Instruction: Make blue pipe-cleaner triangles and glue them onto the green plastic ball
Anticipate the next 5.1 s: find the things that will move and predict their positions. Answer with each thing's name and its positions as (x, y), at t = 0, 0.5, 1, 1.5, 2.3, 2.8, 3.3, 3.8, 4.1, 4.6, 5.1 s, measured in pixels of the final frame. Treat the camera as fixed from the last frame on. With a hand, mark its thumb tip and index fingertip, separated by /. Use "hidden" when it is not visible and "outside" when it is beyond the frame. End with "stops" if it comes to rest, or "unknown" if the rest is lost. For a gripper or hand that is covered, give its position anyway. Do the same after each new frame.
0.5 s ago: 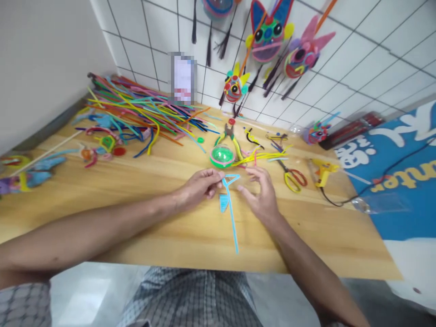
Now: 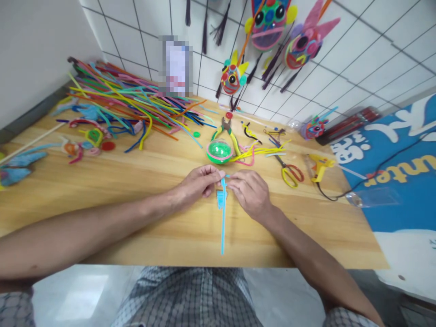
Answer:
long light-blue pipe cleaner with a triangular loop: (224, 193) (229, 192) (233, 178) (228, 180) (230, 180) (229, 180) (229, 179) (224, 179) (227, 196) (229, 194) (230, 199)
left hand: (231, 174)/(219, 180) (233, 173)/(222, 184) (229, 179)/(226, 182) (232, 187)/(226, 189) (232, 187)/(226, 185) (231, 188)/(226, 185) (230, 185)/(224, 185) (227, 186)/(223, 186) (227, 186)/(224, 185) (230, 183)/(226, 186) (233, 190)/(225, 187)

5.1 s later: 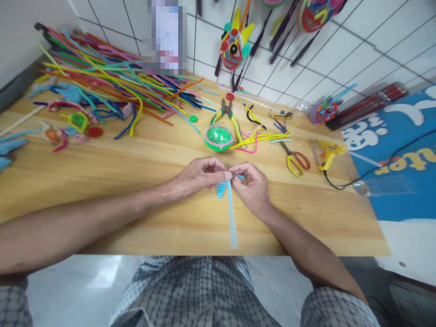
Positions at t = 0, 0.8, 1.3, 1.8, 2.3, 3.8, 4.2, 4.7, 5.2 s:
long light-blue pipe cleaner with a triangular loop: (230, 188) (223, 178) (227, 176) (228, 177) (236, 173) (231, 171) (232, 172) (233, 170) (230, 169)
left hand: (233, 179)/(225, 176) (231, 170)/(219, 172) (229, 169)/(216, 175) (228, 170)/(219, 178) (227, 170)/(222, 181) (227, 181)/(236, 174) (227, 183)/(234, 175) (229, 180)/(228, 176) (228, 177)/(224, 178)
right hand: (229, 175)/(229, 173) (223, 180)/(226, 165) (223, 179)/(228, 168) (228, 177)/(229, 162) (232, 174)/(231, 173) (229, 174)/(234, 173) (230, 175)/(235, 173) (229, 175)/(231, 175) (227, 177)/(229, 171)

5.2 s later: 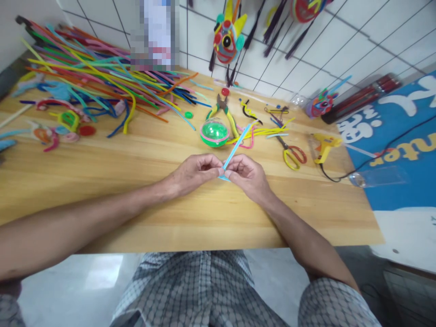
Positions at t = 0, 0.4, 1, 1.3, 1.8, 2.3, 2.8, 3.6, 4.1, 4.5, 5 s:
long light-blue pipe cleaner with a triangular loop: (226, 164) (227, 169) (220, 176) (224, 175) (228, 182) (221, 175) (224, 169) (223, 168) (226, 170) (224, 162) (222, 167)
left hand: (225, 172)/(221, 174) (225, 174)/(222, 175) (221, 167)/(217, 168) (224, 167)/(220, 170) (230, 177)/(224, 173) (228, 175)/(223, 175) (224, 164)/(219, 169) (221, 162)/(217, 173) (218, 173)/(224, 171) (222, 164)/(220, 166) (229, 179)/(223, 178)
right hand: (224, 172)/(225, 167) (226, 168)/(226, 166) (224, 172)/(216, 166) (225, 169)/(221, 167) (228, 172)/(226, 174) (227, 170)/(224, 172) (221, 172)/(225, 162) (221, 176)/(222, 161) (226, 174)/(224, 162) (229, 167)/(228, 161) (228, 169)/(226, 172)

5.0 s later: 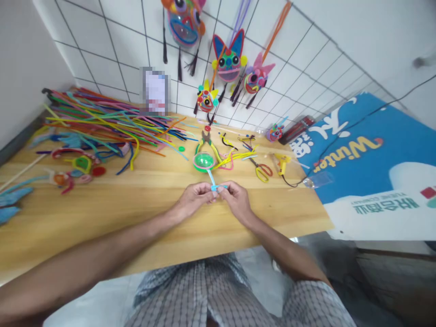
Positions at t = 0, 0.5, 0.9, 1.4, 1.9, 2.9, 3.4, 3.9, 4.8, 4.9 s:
long light-blue pipe cleaner with a triangular loop: (215, 187) (215, 187) (220, 184) (205, 185) (212, 183) (219, 180) (219, 182) (219, 182) (218, 186) (218, 186)
left hand: (220, 195)/(216, 195) (221, 194)/(214, 195) (226, 191)/(214, 194) (214, 191)/(206, 193) (219, 190)/(212, 193) (221, 183)/(219, 187) (221, 185)/(218, 189) (220, 185)/(217, 189) (223, 189)/(220, 190) (223, 189)/(219, 191)
right hand: (219, 188)/(217, 190) (278, 204)/(274, 206) (297, 207)/(294, 204) (295, 211)/(289, 205) (271, 192)/(269, 183) (220, 182)/(220, 182) stops

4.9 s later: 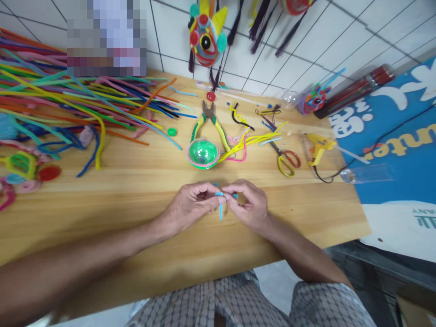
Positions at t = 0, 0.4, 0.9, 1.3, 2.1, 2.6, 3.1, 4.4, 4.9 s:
left hand: (227, 202)/(223, 201) (224, 193)/(216, 193) (224, 189)/(217, 194) (222, 186)/(216, 193) (218, 200)/(225, 197) (222, 193)/(221, 191) (219, 193)/(215, 196) (223, 198)/(221, 197) (223, 188)/(218, 194)
right hand: (226, 194)/(222, 193) (220, 199)/(221, 181) (218, 201)/(218, 184) (218, 197)/(218, 186) (228, 190)/(222, 181) (224, 191)/(223, 185) (223, 194)/(219, 192) (224, 193)/(224, 189) (218, 196)/(220, 185)

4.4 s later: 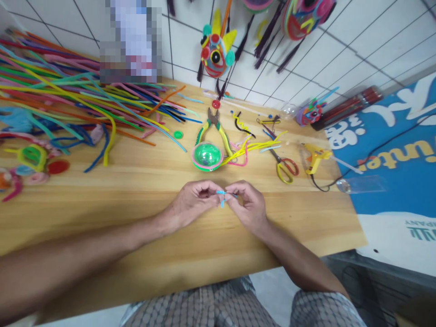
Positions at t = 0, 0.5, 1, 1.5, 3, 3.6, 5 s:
left hand: (225, 200)/(223, 199) (226, 190)/(220, 196) (222, 194)/(224, 188) (222, 194)/(225, 193) (222, 195)/(224, 188) (220, 185)/(222, 190) (226, 193)/(223, 196)

